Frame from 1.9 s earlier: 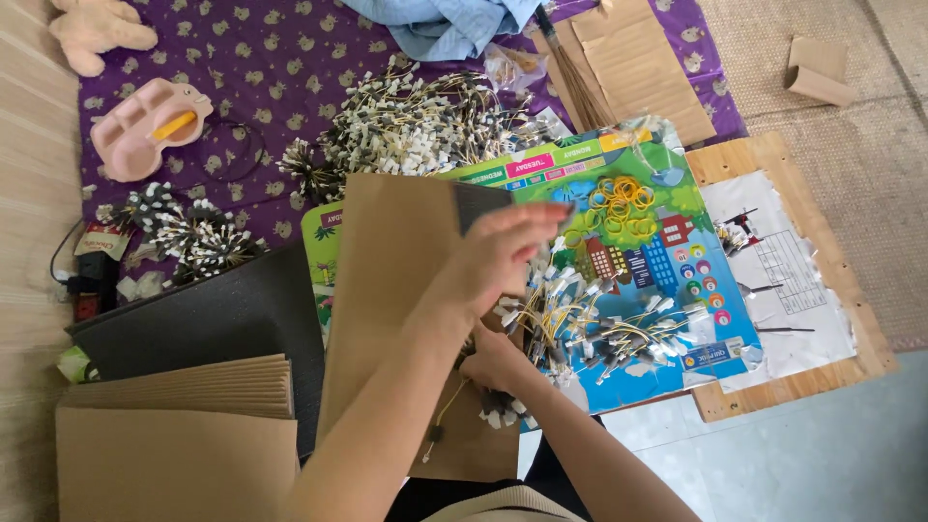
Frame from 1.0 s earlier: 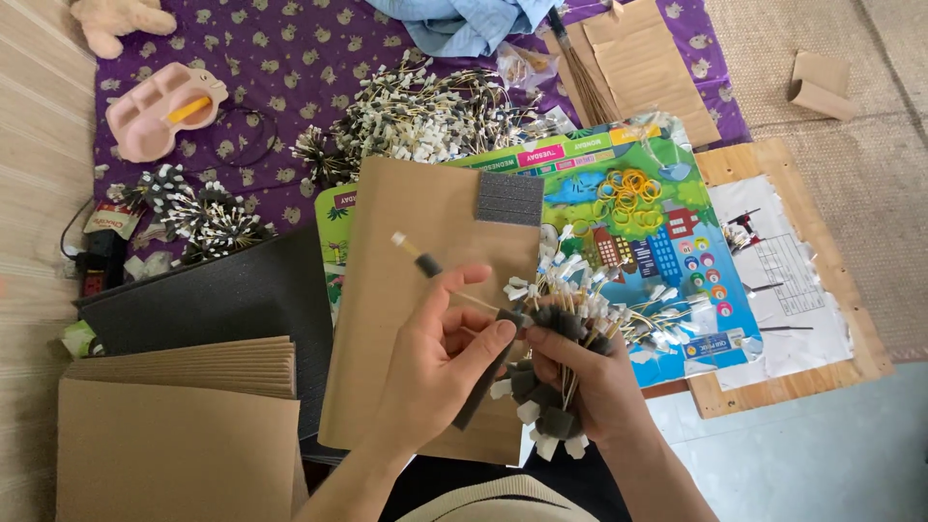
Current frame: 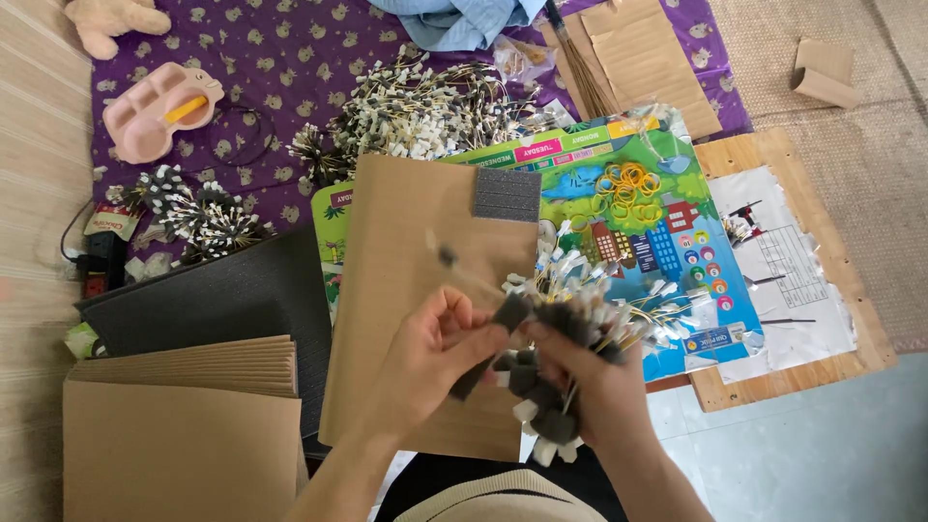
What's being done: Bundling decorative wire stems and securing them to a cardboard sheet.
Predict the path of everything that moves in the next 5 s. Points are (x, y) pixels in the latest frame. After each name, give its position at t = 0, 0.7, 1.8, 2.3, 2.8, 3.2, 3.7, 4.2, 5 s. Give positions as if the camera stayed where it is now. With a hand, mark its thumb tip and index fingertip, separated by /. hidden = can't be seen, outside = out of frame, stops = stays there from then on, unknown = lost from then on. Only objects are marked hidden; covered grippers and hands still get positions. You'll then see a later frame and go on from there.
bundle of foam-wrapped wires: (566, 370) (582, 398) (595, 391) (593, 393) (598, 396) (581, 393) (570, 398) (643, 361) (578, 341)
yellow wire with white connectors: (471, 278) (448, 376) (477, 313) (469, 303) (454, 337) (444, 324) hidden hidden hidden
dark gray foam strip: (487, 351) (499, 347) (535, 333) (528, 334) (528, 348) (506, 364) hidden hidden hidden
left hand: (501, 334)/(465, 329) (478, 328)/(500, 317) (512, 367)/(530, 356) (523, 364)/(529, 297) (534, 373)/(544, 324) (527, 370)/(522, 376) (541, 408)/(503, 443) (530, 293)/(517, 306) (486, 312)/(491, 310)
right hand: (533, 332)/(558, 352) (553, 373)/(538, 359) (569, 334)/(565, 345) (557, 355)/(566, 345) (559, 352)/(572, 345) (549, 351)/(540, 341) (543, 364)/(545, 355) (617, 331)/(610, 313) (540, 318)/(537, 314)

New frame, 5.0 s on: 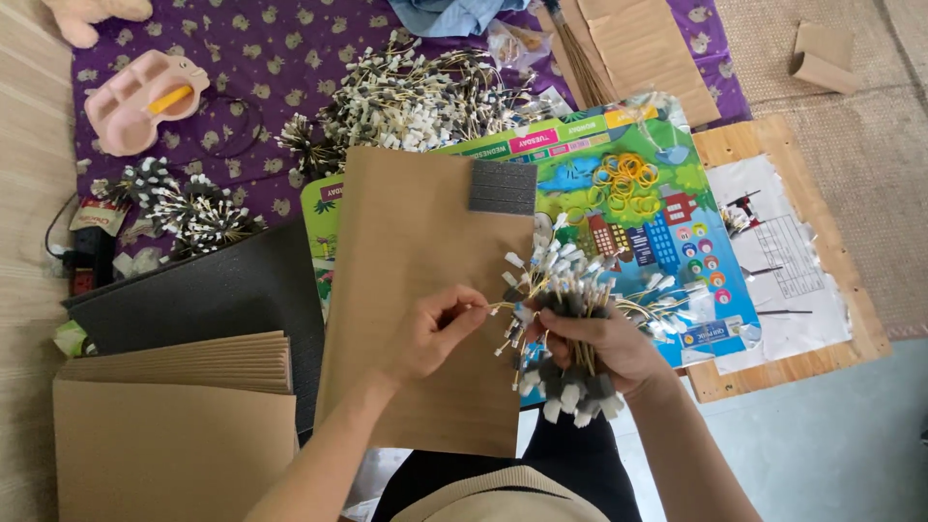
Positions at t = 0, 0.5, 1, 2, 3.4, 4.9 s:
bundle of foam-wrapped wires: (577, 341) (490, 332) (461, 313) (568, 343) (589, 381) (603, 400)
yellow wire with white connectors: (496, 306) hidden hidden hidden (508, 295) (482, 365)
dark gray foam strip: (500, 207) (500, 207) (510, 201) (471, 354) (526, 343) (527, 339)
left hand: (483, 312)/(489, 310) (465, 228)/(465, 217) (500, 209)/(497, 210) (490, 305)/(489, 250) (503, 351)/(508, 353) (502, 321)/(533, 294)
right hand: (538, 318)/(535, 313) (489, 348)/(480, 283) (458, 307)/(469, 316) (530, 308)/(533, 309) (557, 336)/(549, 319) (554, 384)/(563, 357)

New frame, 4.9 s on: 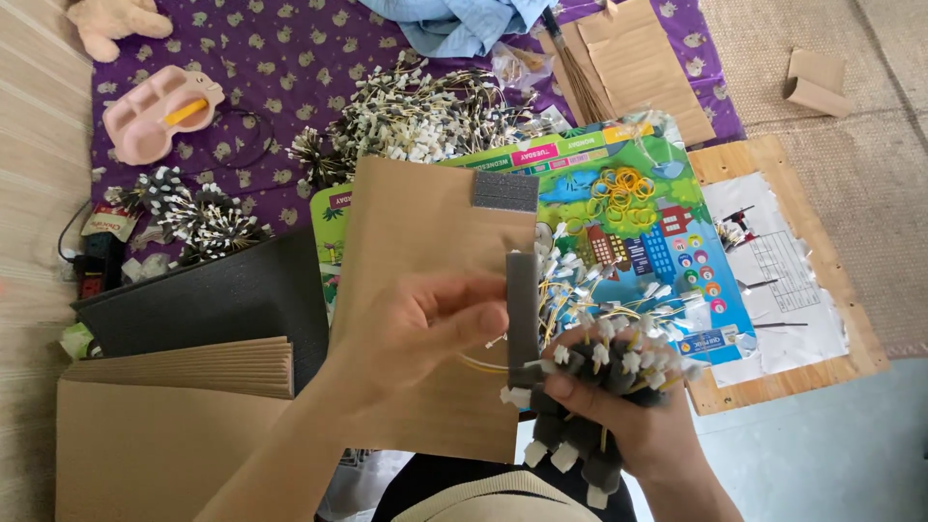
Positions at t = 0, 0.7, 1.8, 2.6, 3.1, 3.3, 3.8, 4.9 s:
bundle of foam-wrapped wires: (597, 399) (608, 382) (601, 391) (579, 404) (569, 388) (557, 401) (627, 366) (620, 349)
yellow wire with white connectors: (481, 364) (507, 310) (481, 302) (464, 351) (518, 382) hidden hidden hidden
dark gray foam strip: (521, 316) (541, 350) (526, 341) (520, 365) (510, 457) (500, 465) hidden hidden
left hand: (501, 314)/(530, 293) (519, 372)/(546, 359) (516, 376)/(532, 304) (524, 381)/(525, 351) (545, 429)/(521, 473) (540, 444)/(503, 481) (503, 301)/(510, 310) (470, 334)/(471, 330)
right hand: (550, 383)/(559, 357) (566, 333)/(579, 354) (550, 364)/(561, 337) (550, 359)/(548, 378) (536, 347)/(514, 332) (527, 364)/(515, 353) (602, 331)/(582, 318) (595, 312)/(584, 302)

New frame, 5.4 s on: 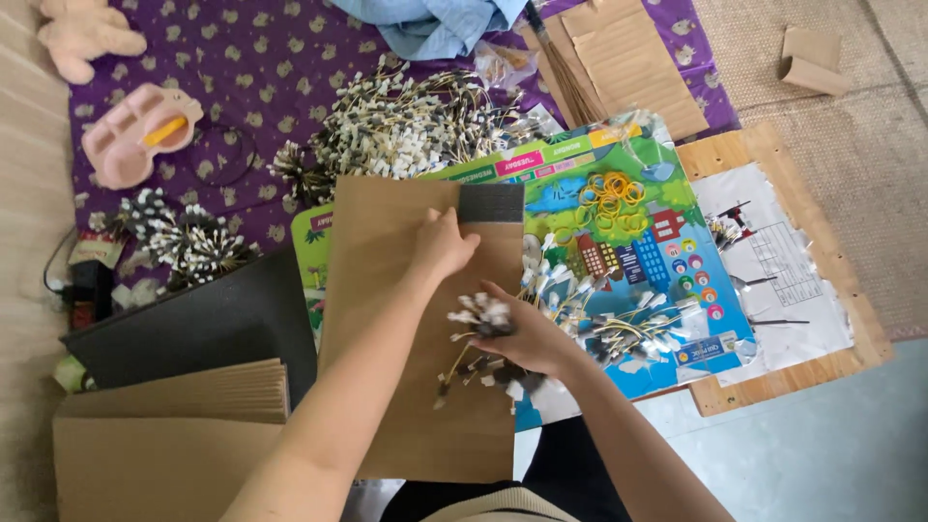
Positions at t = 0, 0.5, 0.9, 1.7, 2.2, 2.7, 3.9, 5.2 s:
bundle of foam-wrapped wires: (496, 334) (481, 320) (481, 312) (567, 402) (557, 421) (561, 426) (575, 436) (590, 436)
yellow wire with white connectors: (455, 362) (458, 351) (454, 341) (445, 337) (435, 332) (473, 345) hidden (438, 327)
dark gray foam strip: (490, 218) (497, 215) (512, 149) (453, 414) (454, 423) (435, 448) (485, 416) (512, 381)
left hand: (478, 241)/(451, 214) (487, 212)/(489, 207) (477, 167)/(484, 152) (483, 360)/(474, 319) (484, 369)/(472, 327) (490, 371)/(458, 376) (487, 395)/(489, 367) (490, 399)/(504, 380)
right hand: (468, 345)/(480, 285) (474, 316)/(474, 260) (465, 311)/(467, 294) (535, 359)/(525, 341) (514, 379)/(535, 369) (506, 393)/(511, 373) (524, 399)/(536, 401) (561, 384)/(549, 380)

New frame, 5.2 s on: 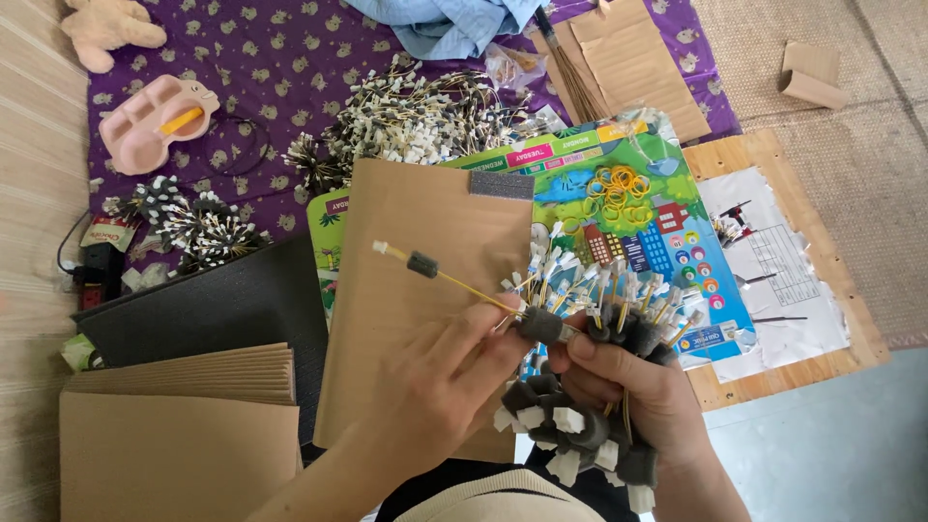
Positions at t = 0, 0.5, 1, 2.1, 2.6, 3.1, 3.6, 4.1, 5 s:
bundle of foam-wrapped wires: (606, 391) (608, 394) (612, 399) (600, 374) (609, 332) (574, 348) (475, 283) (474, 276) (499, 266)
yellow wire with white connectors: (464, 286) (461, 320) (451, 356) hidden hidden hidden hidden hidden hidden
dark gray foam strip: (539, 325) (531, 337) (529, 353) hidden hidden hidden hidden hidden hidden
dark gray foam strip: (500, 190) (500, 190) (500, 190) (500, 190) (500, 190) (500, 190) (500, 190) (505, 193) (439, 165)
left hand: (514, 349)/(527, 332) (522, 385)/(529, 295) (533, 379)/(541, 325) (464, 307)/(461, 317) (497, 300)/(496, 297) (456, 269)/(471, 266) (501, 216)/(469, 206) (494, 200)/(480, 191) (421, 168)/(413, 139)
right hand: (579, 343)/(566, 341) (565, 360)/(565, 339) (567, 350)/(561, 341) (563, 355)/(557, 321) (577, 303)/(575, 293) (546, 347)/(544, 328) (477, 280)/(476, 278) (482, 278)/(478, 270) (486, 264)/(498, 258)

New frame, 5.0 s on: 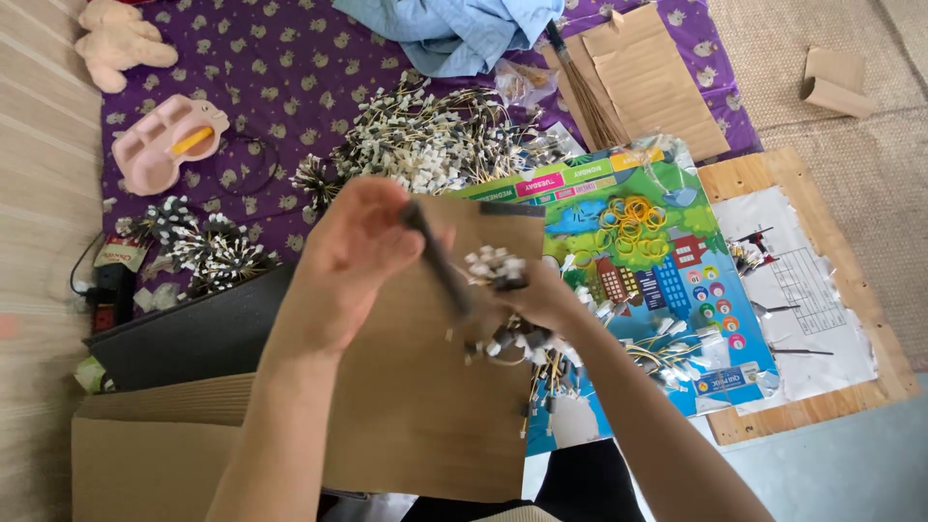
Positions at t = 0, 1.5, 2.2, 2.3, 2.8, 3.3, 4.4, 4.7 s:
bundle of foam-wrapped wires: (508, 302) (574, 412) (563, 439) (569, 425) (580, 442) (587, 460) (614, 451) (612, 455)
yellow wire with white connectors: hidden (469, 327) (480, 340) (474, 327) (440, 377) (439, 433) (469, 369) (457, 391)
dark gray foam strip: (436, 261) (509, 382) (483, 420) (483, 409) (493, 377) (498, 410) (538, 404) (532, 407)
left hand: (420, 245)/(412, 212) (516, 379)/(497, 316) (512, 369)/(474, 385) (505, 386)/(494, 374) (466, 362)/(485, 340) (475, 371)/(496, 321) (525, 438)/(535, 358) (529, 441)/(530, 364)
right hand: (494, 300)/(506, 293) (549, 359)/(530, 365) (525, 395)/(517, 409) (538, 369)/(525, 395) (564, 400)/(547, 386) (531, 418)/(541, 416) (572, 411)/(559, 405) (564, 398)/(563, 419)

